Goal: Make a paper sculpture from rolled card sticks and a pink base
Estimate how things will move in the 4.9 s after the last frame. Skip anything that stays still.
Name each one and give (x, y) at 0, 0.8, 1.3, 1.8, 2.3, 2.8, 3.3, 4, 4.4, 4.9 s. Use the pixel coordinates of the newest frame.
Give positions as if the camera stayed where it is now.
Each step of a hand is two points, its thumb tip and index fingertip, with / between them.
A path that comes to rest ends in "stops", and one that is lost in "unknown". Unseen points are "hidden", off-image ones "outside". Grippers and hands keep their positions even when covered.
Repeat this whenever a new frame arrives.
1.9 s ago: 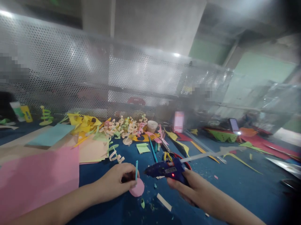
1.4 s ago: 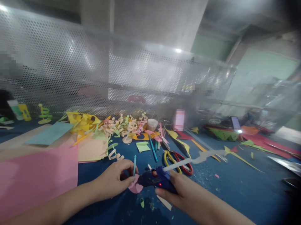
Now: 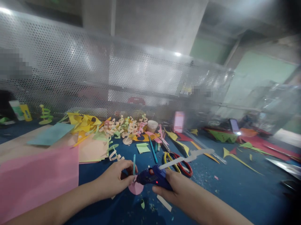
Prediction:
blue hot glue gun: (155, 178) (161, 171) (241, 169) (214, 162) (209, 173) stops
left hand: (133, 177)/(137, 178) (133, 178)/(137, 178) (135, 180)/(138, 180) (137, 178)/(135, 182) (138, 177)/(137, 181) (135, 180)/(136, 183) (131, 176)/(139, 174) (133, 174)/(140, 172) (131, 170)/(139, 170) (129, 159)/(135, 165)
right hand: (156, 187)/(158, 187) (160, 181)/(165, 187) (224, 158)/(218, 164) (212, 165)/(207, 171) (185, 160)/(188, 166) (137, 175)/(138, 175) (137, 177)/(138, 180) (137, 177)/(138, 178) (137, 176)/(139, 177) (139, 179)/(142, 173)

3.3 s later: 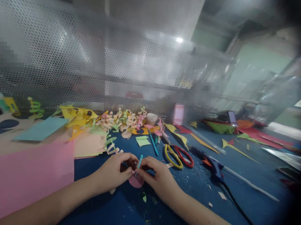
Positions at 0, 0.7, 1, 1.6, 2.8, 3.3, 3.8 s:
pink paper disc with blue rolled stick: (137, 178) (136, 178) (136, 178) (135, 178) (134, 179) (133, 152) (133, 153)
pink card sheet: (35, 176) (35, 176) (35, 176) (35, 176) (15, 202) (32, 149) (41, 118)
left hand: (130, 170)/(139, 168) (133, 168)/(140, 166) (130, 163)/(139, 163) (128, 152)/(135, 158) (49, 152)/(57, 145) (36, 114)/(42, 113) (17, 103)/(19, 103)
right hand: (137, 170)/(138, 173) (137, 170)/(138, 171) (137, 170)/(139, 171) (140, 173)/(143, 166) (135, 171)/(137, 176) (134, 149)/(136, 150) (137, 152)/(145, 151)

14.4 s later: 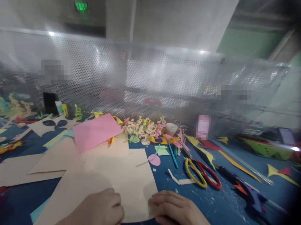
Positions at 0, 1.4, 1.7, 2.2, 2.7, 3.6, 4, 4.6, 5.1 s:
beige card sheet: (106, 184) (108, 179) (108, 179) (109, 178) (110, 179) (113, 180) stops
left hand: (118, 222)/outside (130, 212)/(140, 222) (129, 213)/outside (130, 214)/outside (131, 216)/(134, 224) (115, 223)/outside (103, 222)/(111, 223) (98, 221)/outside (88, 220)/(94, 220)
right hand: (157, 218)/(157, 221) (157, 203)/(159, 209) (159, 204)/(160, 211) (161, 204)/(159, 205) (159, 213)/(149, 216) outside/(132, 218) outside/(126, 217) outside/(115, 222) outside/(105, 221)

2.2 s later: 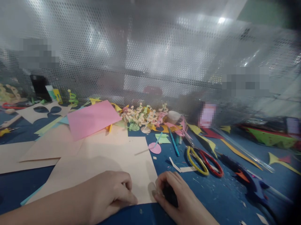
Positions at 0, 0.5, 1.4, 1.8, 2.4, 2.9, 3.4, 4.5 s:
left hand: (127, 204)/(133, 218) (129, 206)/(132, 213) (111, 214)/(122, 217) (97, 213)/(107, 214) (92, 211)/(102, 216) (81, 211)/(87, 212) (64, 207)/(71, 206) (36, 213)/(43, 210)
right hand: (160, 192)/(158, 193) (159, 202)/(149, 206) (142, 215)/(130, 207) (135, 216)/(123, 207) (118, 222)/(111, 212) (109, 224)/(100, 211) outside/(94, 211) outside/(69, 213)

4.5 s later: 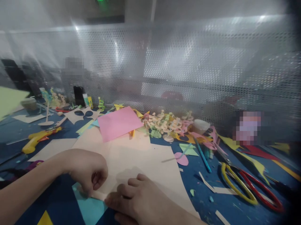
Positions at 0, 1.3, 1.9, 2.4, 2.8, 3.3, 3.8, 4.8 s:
beige card sheet: (136, 170) (136, 171) (134, 170) (136, 170) (136, 170) (136, 171) (136, 172) (149, 143)
left hand: (87, 196)/(92, 195) (74, 191)/(83, 179) (72, 191)/(83, 180) (112, 200)/(104, 189) (98, 198)/(100, 189) (83, 196)/(95, 185) (77, 198)/(94, 188) unknown
right hand: (115, 223)/(109, 203) (97, 218)/(91, 201) outside/(117, 202) outside/(122, 201) (174, 223)/(159, 203) (204, 219)/(186, 200) (208, 218)/(191, 204) (257, 132)/(251, 144)

